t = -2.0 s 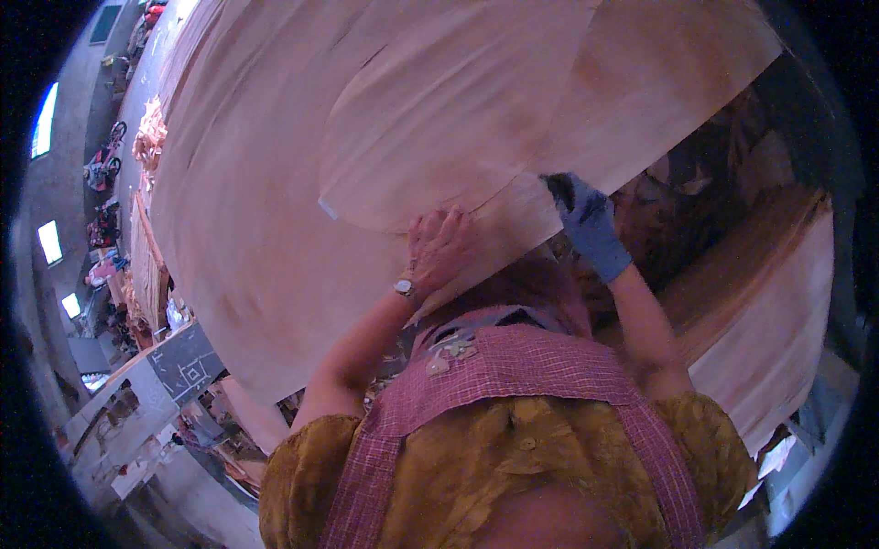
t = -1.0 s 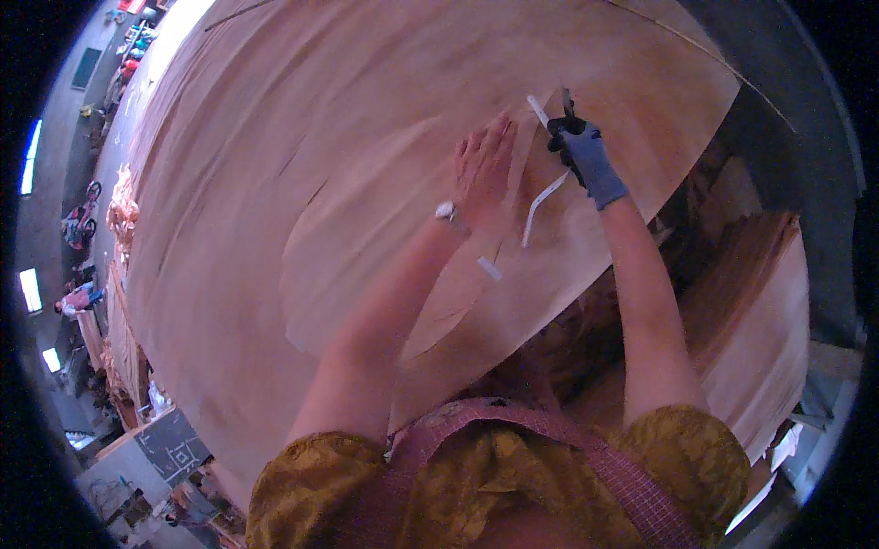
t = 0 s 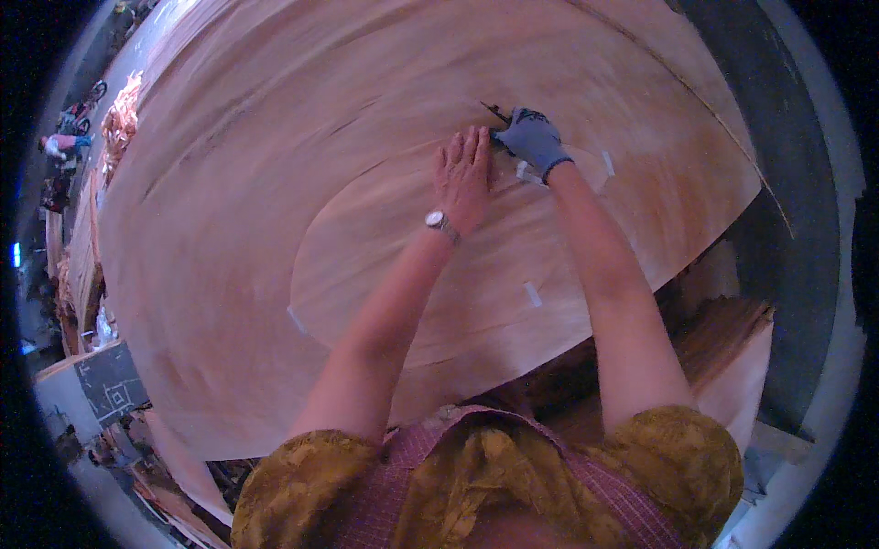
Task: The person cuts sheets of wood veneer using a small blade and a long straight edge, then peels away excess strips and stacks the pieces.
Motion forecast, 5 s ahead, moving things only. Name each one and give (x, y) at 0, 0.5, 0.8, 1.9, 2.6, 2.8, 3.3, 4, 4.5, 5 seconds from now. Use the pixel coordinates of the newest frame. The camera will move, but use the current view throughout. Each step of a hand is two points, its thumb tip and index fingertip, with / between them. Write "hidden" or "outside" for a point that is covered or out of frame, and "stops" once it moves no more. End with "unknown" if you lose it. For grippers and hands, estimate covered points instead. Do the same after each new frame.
small cutting blade: (494, 111) (587, 209) (588, 238) (387, 146) (431, 157) (391, 173) (333, 201) (479, 308) (465, 335) (606, 224)
white tape strip: (525, 172) (561, 224) hidden hidden (414, 176) (374, 199) (412, 257) (463, 332) (450, 353) hidden
left hand: (496, 172)/(486, 134) (499, 173)/(497, 135) (559, 269)/(568, 243) (392, 189)/(381, 157) (388, 190)/(388, 159) (374, 268)/(350, 236) (334, 256)/(316, 229) (410, 363)/(398, 323) (423, 366)/(413, 333) (506, 259)/(511, 216)
right hand: (494, 133)/(515, 127) (573, 233)/(568, 235) (575, 257)/(577, 254) (392, 153)/(410, 137) (430, 178)/(431, 178) (387, 201)/(387, 199) (336, 223)/(346, 219) (467, 335)/(469, 332) (457, 354)/(475, 340) (602, 241)/(603, 228)

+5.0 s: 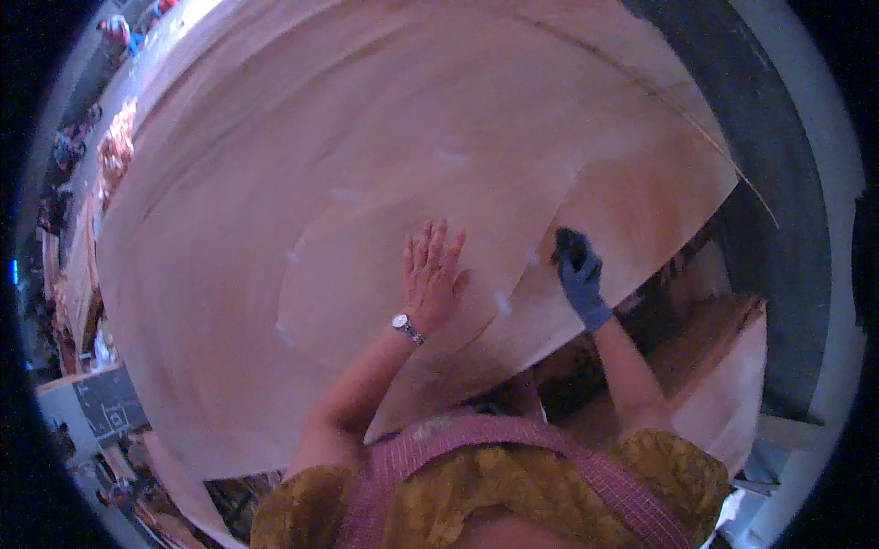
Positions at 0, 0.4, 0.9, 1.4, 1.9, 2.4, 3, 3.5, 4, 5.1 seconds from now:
small cutting blade: (562, 233) (600, 73) (599, 64) (592, 167) (317, 355) hidden hidden hidden hidden (199, 434)
long bamboo stick: (659, 93) (558, 38) (490, 18) (462, 187) (233, 367) (218, 456) (190, 446) (203, 461) (185, 429) hidden
large patched veneer sheet: (405, 206) (405, 206) (405, 206) (405, 206) (405, 206) (405, 206) (149, 392) (144, 400) (133, 366) (198, 442)
left hand: (463, 272)/(463, 231) (478, 215)/(463, 176) (481, 215)/(464, 177) (330, 267)/(295, 234) (227, 402)/(223, 404) (229, 429)/(239, 412) (164, 395)/(154, 378) (173, 433)/(162, 411) (126, 338)/(121, 318) (218, 491)/(220, 489)
right hand: (559, 250)/(560, 238) (608, 78)/(608, 68) (615, 69)/(611, 57) (596, 174)/(593, 166) (324, 357)/(319, 340) (222, 475)/(216, 463) (203, 474)/(197, 461) (203, 483)/(205, 475) (181, 458)/(184, 453) (190, 429)/(197, 430)

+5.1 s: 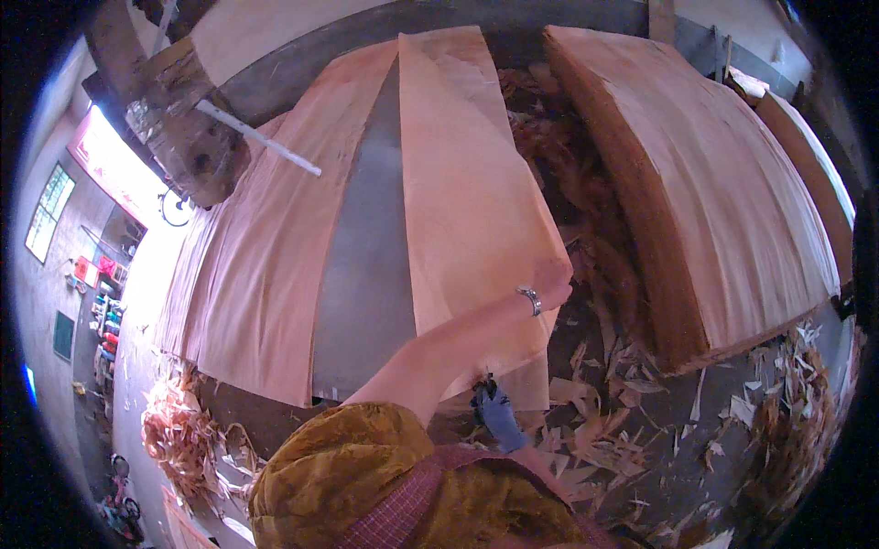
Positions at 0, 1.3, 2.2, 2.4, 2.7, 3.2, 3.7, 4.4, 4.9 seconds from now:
small cutting blade: (490, 382) (785, 307) (839, 254) (834, 257) (829, 252) (812, 285) (811, 282) (812, 288) (806, 297)
large patched veneer sheet: (474, 220) (627, 196) (727, 196) (718, 200) (712, 198) (704, 207) (709, 210) (713, 237) (710, 255)
tapered veneer scrap: hidden (660, 76) (758, 97) (763, 106) (763, 112) (743, 115) (745, 116) hidden hidden
left hand: (565, 286)/(560, 277) (764, 226)/(746, 196) (712, 301)/(711, 295) (712, 301)/(709, 299) (715, 289)/(710, 288) (697, 327)/(692, 322) (713, 316)/(710, 311) (724, 317)/(716, 321) (694, 342)/(692, 347)
right hand: (477, 396)/(484, 385) (783, 318)/(778, 317) (837, 258)/(832, 253) (831, 259)/(829, 261) (825, 255)/(823, 259) (809, 286)/(807, 288) (809, 282)/(806, 286) (810, 289)/(809, 283) (805, 300)/(805, 291)

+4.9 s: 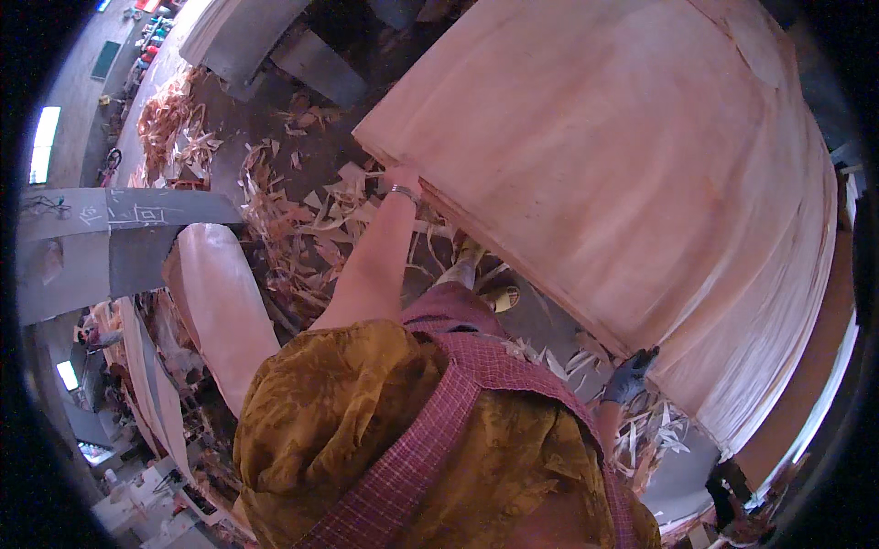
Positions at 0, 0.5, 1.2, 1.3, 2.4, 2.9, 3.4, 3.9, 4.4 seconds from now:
small cutting blade: (650, 355) (646, 350) (642, 365) (640, 369) hidden (606, 331) (478, 122) (450, 45) outside
long bamboo stick: hidden hidden hidden hidden (755, 341) (698, 191) (525, 5) outside outside
large patched veneer sheet: (591, 151) (567, 171) (637, 178) (656, 174) (634, 49) stops
left hand: (409, 156)/(410, 163) (394, 149)/(394, 161) (426, 165)/(413, 150) (438, 168)/(425, 148) (562, 272)/(584, 242) (574, 251)/(593, 229) (386, 85)/(395, 69) (339, 56)/(346, 45) outside
right hand: (644, 356)/(659, 350) (636, 347)/(648, 342) (627, 361)/(646, 361) (626, 364)/(645, 365) (638, 457)/(641, 455) (599, 320)/(596, 317) (463, 115)/(455, 129) (439, 43)/(431, 54) outside/(511, 1)

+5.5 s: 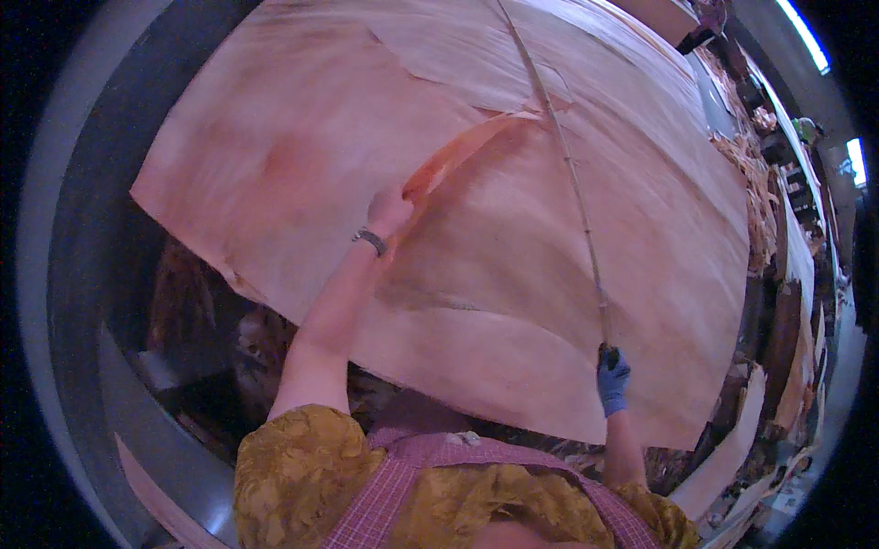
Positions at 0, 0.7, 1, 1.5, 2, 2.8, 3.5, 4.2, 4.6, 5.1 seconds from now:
small cutting blade: (613, 354) hidden hidden hidden hidden hidden hidden (546, 491) (574, 533) outside
long bamboo stick: (569, 165) (572, 184) (566, 123) (570, 125) (562, 129) (554, 161) (574, 228) outside outside outside
tapered veneer scrap: (442, 162) (253, 247) (220, 314) (258, 302) (289, 344) (289, 306) (405, 467) (588, 522) (636, 545) outside
narrow veneer sliver: hidden hidden hidden (259, 284) (270, 308) hidden hidden hidden hidden hidden
left hand: (415, 194)/(408, 189) (220, 220)/(231, 224) (236, 310)/(241, 309) (280, 307)/(281, 308) (304, 342)/(313, 336) (304, 299)/(313, 305) (442, 487)/(434, 482) (582, 535)/(578, 532) outside outside
right hand: (602, 349)/(605, 357) (584, 349)/(585, 346) (594, 344)/(598, 339) (596, 345)/(599, 339) (591, 342)/(596, 336) (571, 328)/(571, 324) (588, 314)/(584, 319) (547, 496)/(546, 493) (578, 535)/(575, 531) outside

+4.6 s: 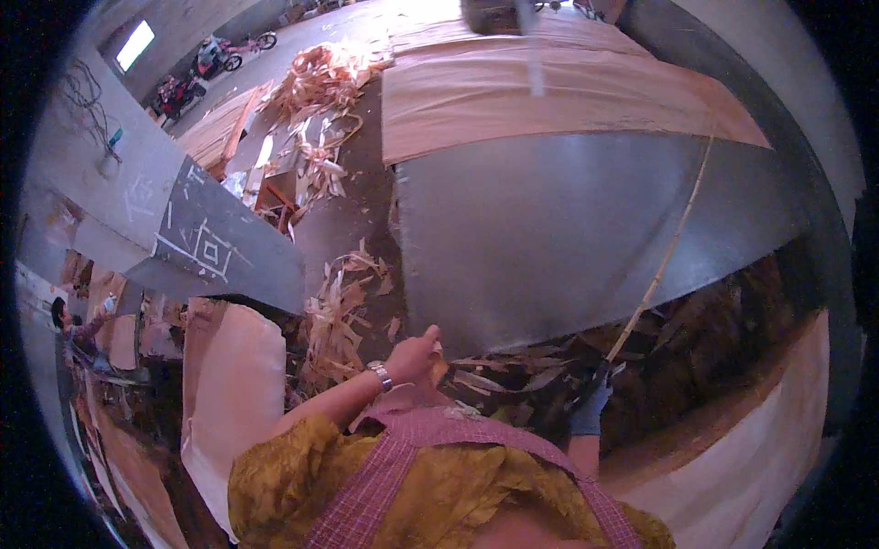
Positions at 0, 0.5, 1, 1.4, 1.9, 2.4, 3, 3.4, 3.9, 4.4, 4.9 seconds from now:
small cutting blade: (618, 368) (468, 243) (407, 184) (406, 180) (397, 151) (421, 111) (432, 27) (413, 27) (397, 62) outside (413, 50)
long bamboo stick: (673, 247) (503, 173) (406, 131) (434, 115) (454, 102) (475, 78) (411, 90) (378, 98) (369, 71) (364, 15) (387, 75)
large thin veneer sheet: (543, 103) (543, 103) (543, 103) (441, 103) (440, 89) (460, 70) (456, 40) (453, 34) (443, 34) (428, 12) (430, 11)
tapered veneer scrap: (437, 368) (344, 293) (344, 293) hidden hidden hidden hidden hidden hidden hidden hidden
left hand: (437, 353)/(433, 338) (345, 263)/(352, 249) (368, 160)/(364, 164) (391, 142)/(389, 145) (397, 136)/(392, 143) (394, 123)/(389, 131) (383, 95)/(397, 96) (394, 92)/(390, 95) (383, 63)/(377, 65) (390, 67)/(395, 63) (374, 22)/(377, 18)
right hand: (603, 365)/(594, 363) (453, 242)/(448, 243) (400, 178)/(406, 182) (394, 167)/(396, 171) (393, 140)/(397, 145) (412, 112)/(423, 116) (419, 31)/(432, 33) (401, 29)/(417, 29) (393, 62)/(391, 67) (386, 3)/(391, 8) (401, 59)/(418, 67)

